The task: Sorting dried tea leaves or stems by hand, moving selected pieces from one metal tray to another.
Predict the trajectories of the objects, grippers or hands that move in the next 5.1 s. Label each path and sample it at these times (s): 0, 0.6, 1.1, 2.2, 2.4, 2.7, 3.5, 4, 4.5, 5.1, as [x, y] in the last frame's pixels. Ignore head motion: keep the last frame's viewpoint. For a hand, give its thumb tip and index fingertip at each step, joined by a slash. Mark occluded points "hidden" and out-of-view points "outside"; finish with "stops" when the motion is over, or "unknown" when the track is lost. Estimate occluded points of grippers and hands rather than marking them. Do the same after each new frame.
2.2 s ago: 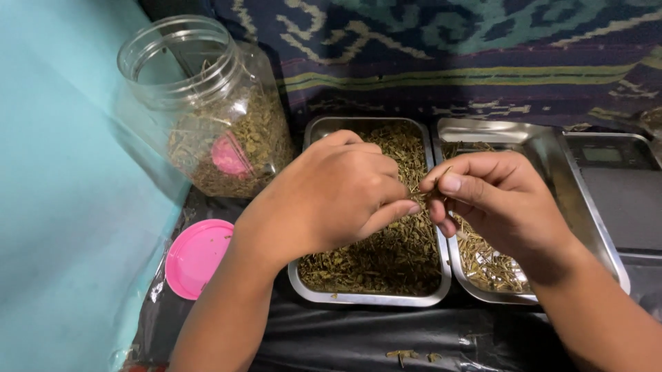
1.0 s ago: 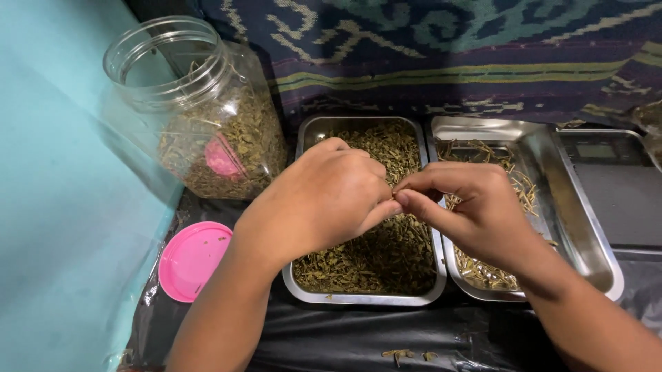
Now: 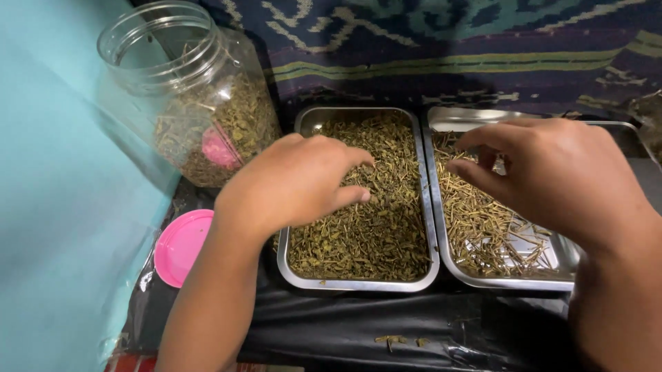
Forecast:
small dried tea leaf piece: hidden hidden hidden hidden hidden [377, 185] [384, 186] [377, 178] [187, 38] [157, 36]
left hand: [365, 201]/[369, 162] [349, 186]/[351, 142] [339, 184]/[340, 136] [319, 174]/[321, 120] [327, 174]/[331, 122] [344, 188]/[349, 141] [386, 195]/[355, 201] [373, 177]/[340, 197] [183, 44]/[178, 88] [154, 42]/[161, 84]
right hand: [456, 167]/[469, 153] [420, 203]/[422, 170] [444, 216]/[436, 178] [393, 228]/[378, 216] [386, 219]/[388, 218] [378, 196]/[381, 182] [386, 203]/[386, 187] [390, 196]/[381, 178] [383, 217]/[381, 197] [384, 219]/[384, 196]

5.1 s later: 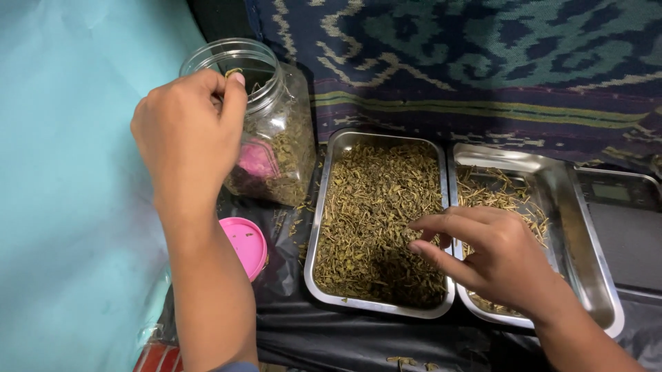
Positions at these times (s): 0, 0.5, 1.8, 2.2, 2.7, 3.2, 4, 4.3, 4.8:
dried tea sprig: hidden hidden [417, 217] [429, 214] [426, 209] [421, 215] [418, 214] [422, 220] [431, 224]
left hand: [231, 78]/[229, 112] [269, 87]/[258, 100] [413, 245]/[417, 214] [419, 230]/[421, 208] [415, 213]/[404, 207] [416, 222]/[433, 202] [409, 219]/[408, 203] [419, 228]/[419, 206] [415, 231]/[415, 213]
right hand: [415, 252]/[416, 231] [409, 250]/[412, 227] [422, 225]/[421, 231] [431, 221]/[418, 226] [430, 219]/[416, 221] [425, 223]/[416, 232] [419, 225]/[409, 210] [420, 234]/[413, 220] [438, 229]/[431, 230]

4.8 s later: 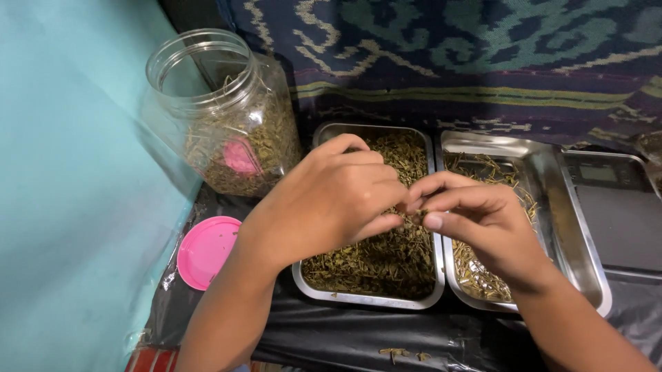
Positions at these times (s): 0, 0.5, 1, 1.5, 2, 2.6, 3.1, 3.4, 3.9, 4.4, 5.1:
dried tea sprig: hidden hidden hidden hidden [390, 211] [405, 200] [408, 209] [412, 209] [409, 215] hidden hidden
left hand: [401, 224]/[400, 206] [374, 227]/[384, 185] [375, 225]/[383, 183] [370, 223]/[379, 182] [389, 229]/[362, 215] [385, 210]/[366, 213] [408, 219]/[406, 195] [407, 217]/[402, 204] [407, 230]/[400, 202] [394, 223]/[395, 191] [387, 217]/[385, 186]
right hand: [424, 221]/[417, 222] [471, 193]/[477, 183] [437, 230]/[431, 189] [390, 239]/[393, 233] [399, 221]/[391, 204] [412, 208]/[403, 197] [413, 215]/[404, 211] [420, 210]/[400, 212] [416, 219]/[409, 221] [486, 200]/[490, 183] [388, 256]/[391, 242]

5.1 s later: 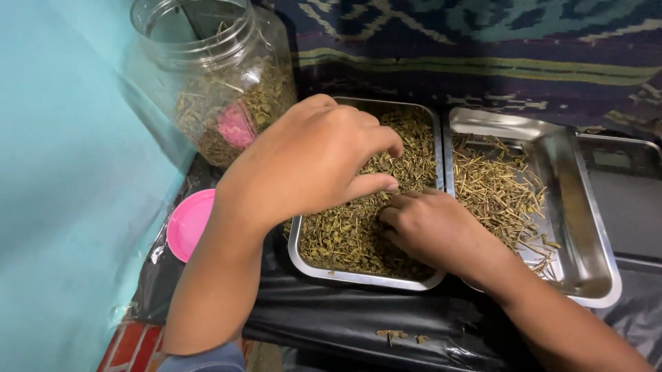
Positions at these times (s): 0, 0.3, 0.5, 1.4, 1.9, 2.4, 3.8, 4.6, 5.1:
dried tea sprig: hidden [400, 188] [409, 178] [441, 166] [498, 165] hidden hidden hidden hidden
left hand: [391, 189]/[389, 155] [395, 195]/[378, 174] [409, 193]/[382, 180] [404, 170]/[389, 166] [404, 183]/[384, 169] [403, 189]/[387, 168] [394, 203]/[402, 161] [387, 205]/[393, 138] [385, 193]/[390, 129]
right hand: [387, 237]/[391, 223] [394, 196]/[400, 185] [405, 193]/[404, 176] [443, 181]/[436, 171] [503, 171]/[505, 161] [457, 198]/[464, 175] [426, 228]/[425, 193] [402, 243]/[394, 208] [379, 245]/[383, 230]

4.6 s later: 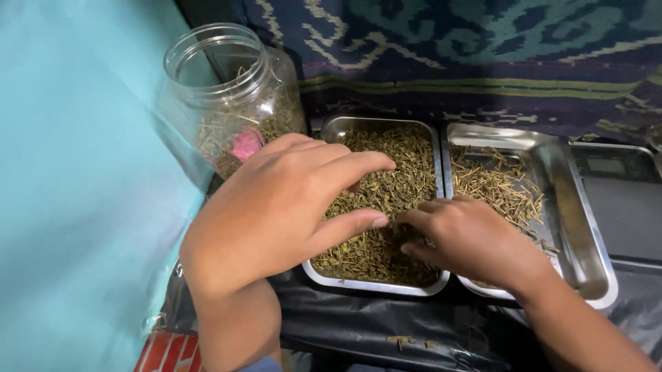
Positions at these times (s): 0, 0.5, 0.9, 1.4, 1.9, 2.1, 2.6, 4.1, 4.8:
leafy dried tea sprig: hidden hidden [397, 208] [402, 205] [405, 210] [406, 212] [403, 215] [418, 214] [421, 212]
left hand: [382, 220]/[386, 163] [383, 209]/[385, 153] [391, 209]/[391, 160] [400, 220]/[381, 195] [404, 216]/[383, 207] [403, 218]/[385, 206] [401, 216]/[387, 208] [411, 211]/[389, 213] [411, 209]/[385, 215]
right hand: [404, 251]/[396, 219] [383, 254]/[387, 240] [396, 222]/[395, 203] [399, 220]/[396, 203] [397, 221]/[394, 204] [397, 226]/[394, 205] [397, 225]/[393, 209] [402, 218]/[404, 211] [407, 217]/[409, 204]

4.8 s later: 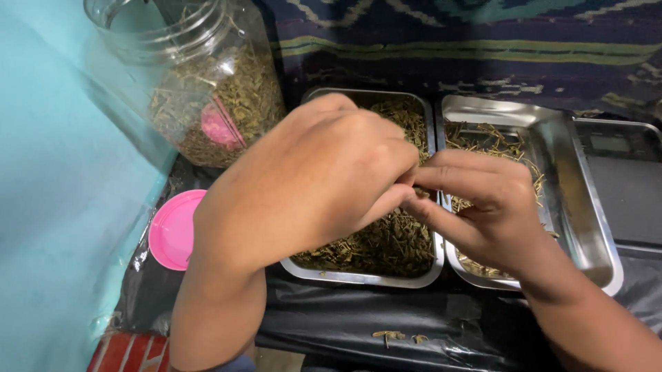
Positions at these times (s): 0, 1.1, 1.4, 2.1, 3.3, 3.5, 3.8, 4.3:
leafy dried tea sprig: [418, 191] [424, 189] [411, 192] [415, 178] [459, 163] [489, 155] [483, 152] [488, 147]
left hand: [406, 187]/[373, 194] [404, 186]/[379, 184] [391, 171]/[370, 186] [392, 173]/[374, 179] [442, 170]/[451, 144] [436, 161]/[451, 134] [435, 171]/[450, 138] [442, 170]/[416, 168]
right hand: [400, 198]/[402, 182] [403, 197]/[408, 178] [404, 198]/[402, 183] [403, 185]/[407, 170] [440, 175]/[430, 161] [478, 172]/[454, 168] [471, 167]/[453, 158] [471, 163]/[455, 150]

